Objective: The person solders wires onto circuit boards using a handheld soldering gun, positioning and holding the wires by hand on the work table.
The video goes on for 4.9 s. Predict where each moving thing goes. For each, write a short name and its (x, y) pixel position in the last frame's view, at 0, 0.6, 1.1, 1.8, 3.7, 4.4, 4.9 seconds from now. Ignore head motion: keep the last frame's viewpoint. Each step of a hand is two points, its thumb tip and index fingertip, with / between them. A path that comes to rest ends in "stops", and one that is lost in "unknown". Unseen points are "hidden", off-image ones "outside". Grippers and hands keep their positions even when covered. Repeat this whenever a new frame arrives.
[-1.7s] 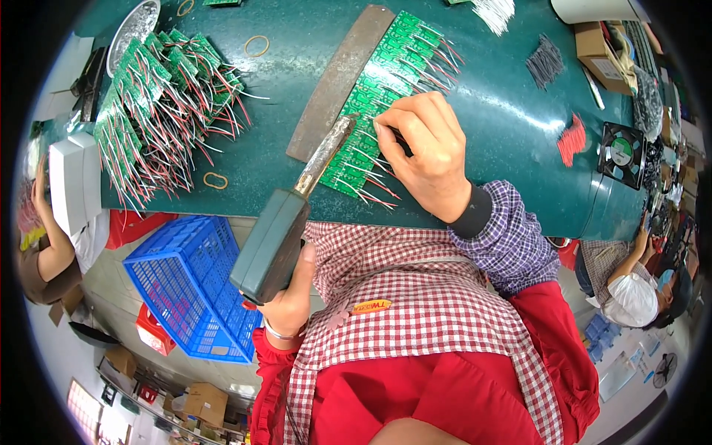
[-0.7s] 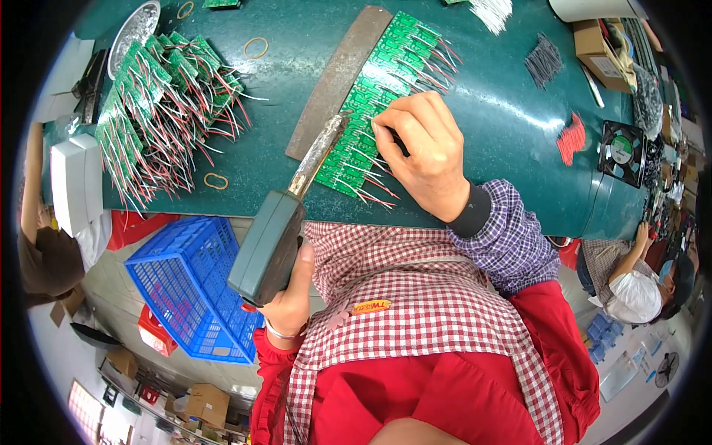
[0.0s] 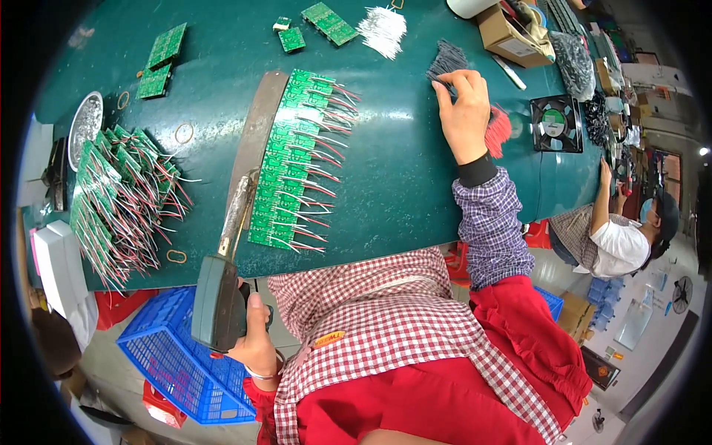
dark green soldering gun: (219, 284) (227, 290) (232, 294) (245, 296) (247, 295) (246, 297) (243, 300)
small bunch of black wires: hidden (451, 80) (296, 185) (287, 192) stops
left hand: (251, 295)/(235, 280) (257, 303)/(232, 289) (262, 308)/(236, 290) (271, 309)/(257, 300) (269, 312)/(249, 297) (270, 313)/(251, 301) (269, 315)/(244, 298)
right hand: (439, 84)/(443, 82) (448, 82)/(450, 79) (313, 186)/(309, 182) (303, 198)/(296, 194) stops

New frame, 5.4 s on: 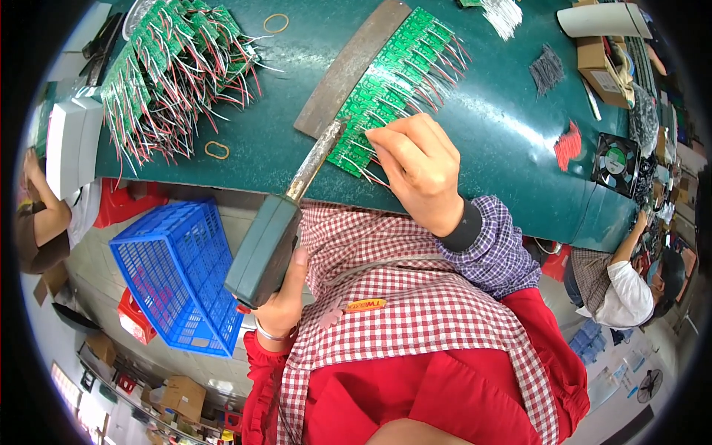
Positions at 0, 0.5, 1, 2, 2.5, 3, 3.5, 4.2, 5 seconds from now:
dark green soldering gun: (270, 234) (280, 233) (274, 234) (273, 235) (270, 238) (271, 245) (278, 242) (272, 244) (269, 253)
small bunch of black wires: (365, 131) (364, 132) (363, 131) (363, 131) (360, 136) (358, 142) (357, 140) (356, 140) (352, 154)
left hand: (295, 254)/(274, 229) (299, 255)/(283, 234) (297, 255)/(285, 239) (294, 254)/(280, 239) (300, 256)/(285, 240) (299, 262)/(284, 246) (300, 262)/(286, 245) (294, 263)/(278, 245) (292, 269)/(275, 249)

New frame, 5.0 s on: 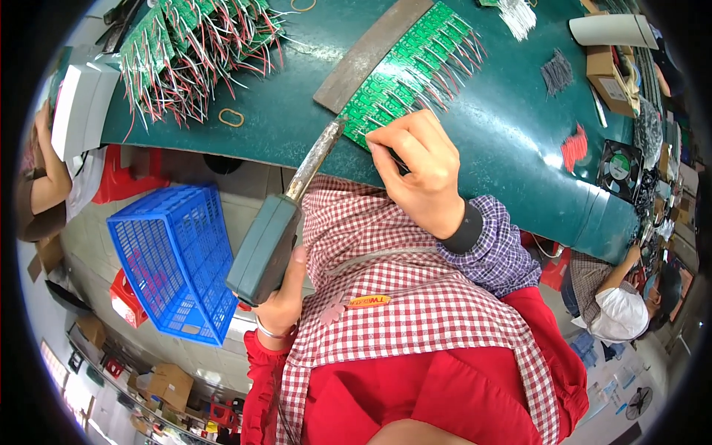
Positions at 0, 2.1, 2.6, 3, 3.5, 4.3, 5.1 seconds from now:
dark green soldering gun: (270, 234) (281, 233) (272, 237) (273, 234) (194, 180) (166, 112) (264, 54)
left hand: (293, 253)/(277, 230) (298, 254)/(286, 238) (295, 255)/(278, 233) (296, 251)/(279, 228) (236, 193)/(202, 173) (229, 129)/(208, 99) (301, 111)/(288, 93)
right hand: (377, 146)/(380, 141) (376, 142)/(378, 142) (375, 142)/(377, 141) (375, 143)/(379, 142) (421, 144)/(427, 144) (568, 159)/(571, 160) (555, 150)/(561, 149)

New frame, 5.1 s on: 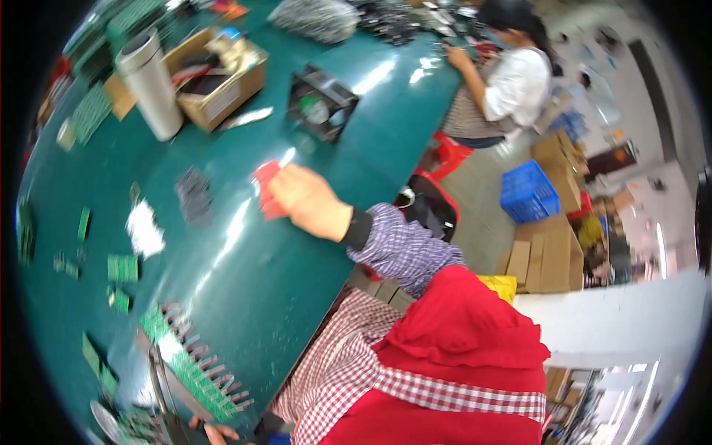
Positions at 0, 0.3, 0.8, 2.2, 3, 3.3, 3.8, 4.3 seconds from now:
dark green soldering gun: (175, 428) (155, 392) (170, 423) (192, 393) (193, 390) (192, 397) (193, 391) (190, 399)
small bunch of red wires: (268, 184) (273, 175) hidden (162, 308) stops
left hand: (207, 424)/(197, 420) (194, 407)/(189, 404) (194, 418)/(189, 413) (213, 397)/(195, 395) (213, 396)/(197, 394) (212, 399)/(195, 398) (214, 396)/(197, 393) (210, 400)/(192, 398)
right hand: (283, 199)/(280, 194) (288, 191)/(283, 185) (239, 233)/(242, 229) (177, 304)/(164, 307) stops

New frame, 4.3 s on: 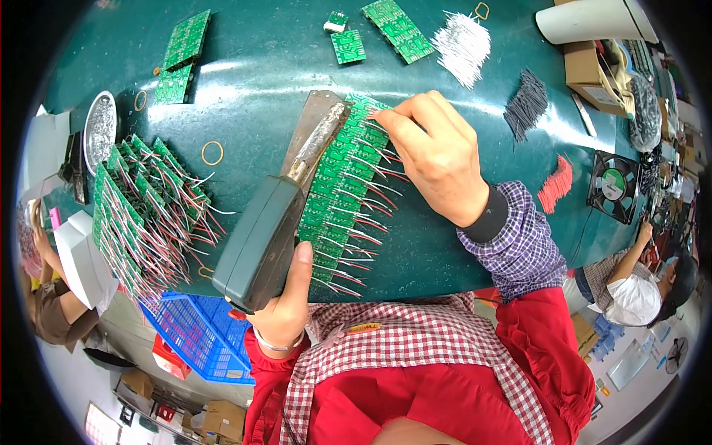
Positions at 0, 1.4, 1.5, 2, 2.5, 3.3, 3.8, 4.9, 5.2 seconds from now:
dark green soldering gun: (268, 222) (278, 233) (280, 233) (273, 238) (274, 241) (275, 250) (279, 249) (270, 263) (273, 264)
small bunch of red wires: (374, 112) (366, 127) (366, 128) (366, 127) (366, 127) (361, 142) (361, 142) (353, 159) (353, 159)
left hand: (295, 247)/(276, 227) (309, 259)/(288, 240) (309, 259)/(289, 241) (299, 261)/(280, 244) (299, 262)/(278, 242) (304, 271)/(285, 255) (300, 271)/(286, 256) (294, 284)/(273, 265) (296, 283)/(276, 265)
right hand: (394, 134)/(384, 116) (390, 147)/(379, 133) (389, 146)/(379, 132) (389, 146)/(377, 130) (388, 145)/(380, 131) (387, 160)/(373, 147) (385, 161)/(374, 146) (376, 171)/(365, 163) (377, 172)/(365, 161)

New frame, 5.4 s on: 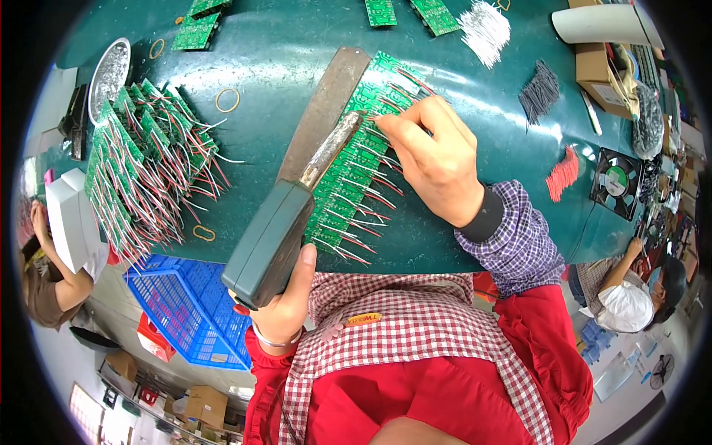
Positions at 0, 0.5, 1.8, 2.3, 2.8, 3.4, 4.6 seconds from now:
dark green soldering gun: (277, 225) (279, 225) (269, 234) (277, 238) (274, 237) (281, 237) (272, 247)
small bunch of red wires: (374, 119) (375, 118) (374, 124) (370, 131) (370, 131) (369, 131) (365, 144)
left hand: (299, 249)/(282, 229) (299, 249)/(284, 228) (294, 258)/(274, 235) (297, 262)/(283, 243) (295, 260)/(281, 244) (308, 262)/(289, 247) (296, 270)/(276, 249)
right hand: (397, 134)/(387, 121) (390, 131)/(386, 120) (394, 137)/(389, 127) (388, 146)/(383, 136) (389, 146)/(382, 137) (388, 146)/(383, 136) (380, 156)/(378, 150)

